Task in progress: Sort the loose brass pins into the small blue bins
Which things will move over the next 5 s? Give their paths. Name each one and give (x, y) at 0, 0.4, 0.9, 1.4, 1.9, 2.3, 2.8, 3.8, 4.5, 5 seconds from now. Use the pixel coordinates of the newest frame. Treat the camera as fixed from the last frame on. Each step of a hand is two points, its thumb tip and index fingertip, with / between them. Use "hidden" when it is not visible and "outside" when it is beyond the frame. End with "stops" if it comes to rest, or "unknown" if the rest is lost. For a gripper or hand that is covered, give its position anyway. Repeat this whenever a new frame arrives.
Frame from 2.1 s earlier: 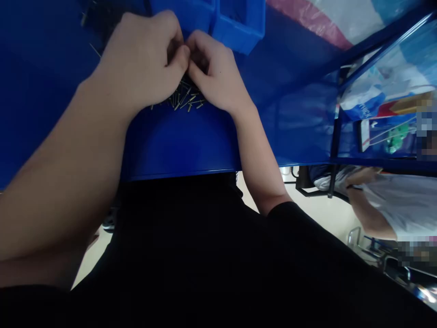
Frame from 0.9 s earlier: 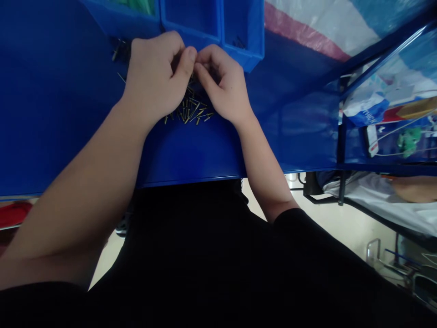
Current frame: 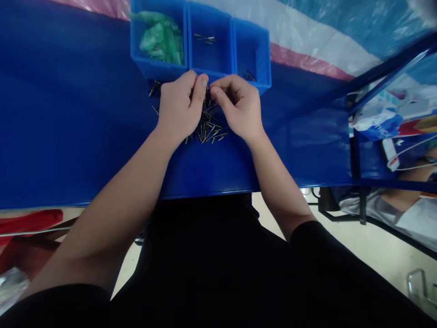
small brass pin: (208, 87) (215, 56) (207, 75) (210, 79) (213, 82) (208, 78) (210, 76) (213, 73) stops
left hand: (210, 75)/(201, 99) (218, 43)/(200, 79) (205, 62)/(195, 91) (207, 65)/(197, 91) (213, 73)/(207, 89) (207, 66)/(199, 92) (209, 68)/(198, 92) (210, 74)/(208, 75) (208, 68)/(201, 88) (209, 69)/(207, 82)
right hand: (211, 84)/(213, 93) (218, 40)/(219, 82) (211, 78)/(206, 87) (212, 77)/(207, 82) (220, 73)/(210, 99) (209, 79)/(206, 79) (213, 75)/(207, 85) (214, 74)/(213, 75) (213, 70)/(212, 78) (217, 65)/(214, 75)

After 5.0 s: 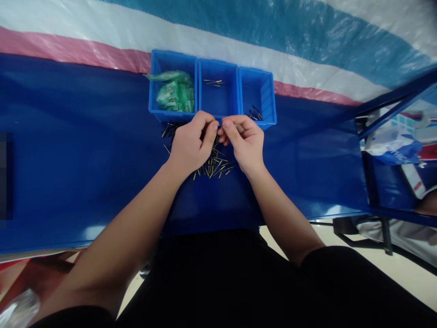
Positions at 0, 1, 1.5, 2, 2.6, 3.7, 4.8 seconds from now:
small brass pin: (221, 126) (217, 123) (252, 111) (265, 110) hidden hidden hidden
left hand: (217, 124)/(214, 129) (212, 120)/(208, 133) (213, 120)/(205, 137) (211, 120)/(203, 136) (204, 115)/(197, 132) stops
right hand: (224, 120)/(221, 122) (221, 123)/(216, 121) (260, 109)/(257, 106) (279, 109)/(271, 103) (267, 107)/(266, 98) (265, 104)/(258, 105) (262, 108)/(256, 107)

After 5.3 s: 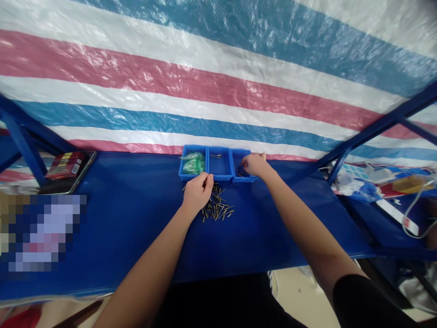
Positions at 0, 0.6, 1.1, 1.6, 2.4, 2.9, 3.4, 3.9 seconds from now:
right hand: (248, 167)/(242, 166) (234, 153)/(230, 150) (248, 171)/(244, 173) (244, 172)/(243, 171) (244, 176)/(242, 174) (243, 171)/(239, 170) (232, 163)/(230, 163) (235, 188)/(237, 190)

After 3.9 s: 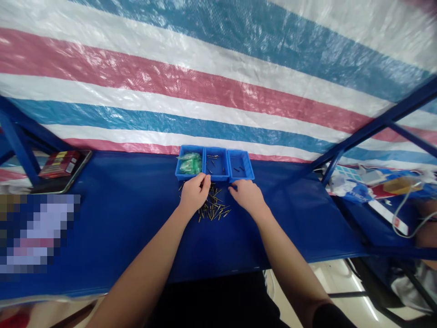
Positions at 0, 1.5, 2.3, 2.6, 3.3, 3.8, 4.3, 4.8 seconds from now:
left hand: (209, 177)/(206, 188) (217, 185)/(216, 183) stops
right hand: (232, 188)/(234, 191) (220, 185)/(218, 185) (221, 184)/(218, 185) (220, 186)/(218, 180) (222, 184)/(219, 185) (221, 184)/(219, 182) stops

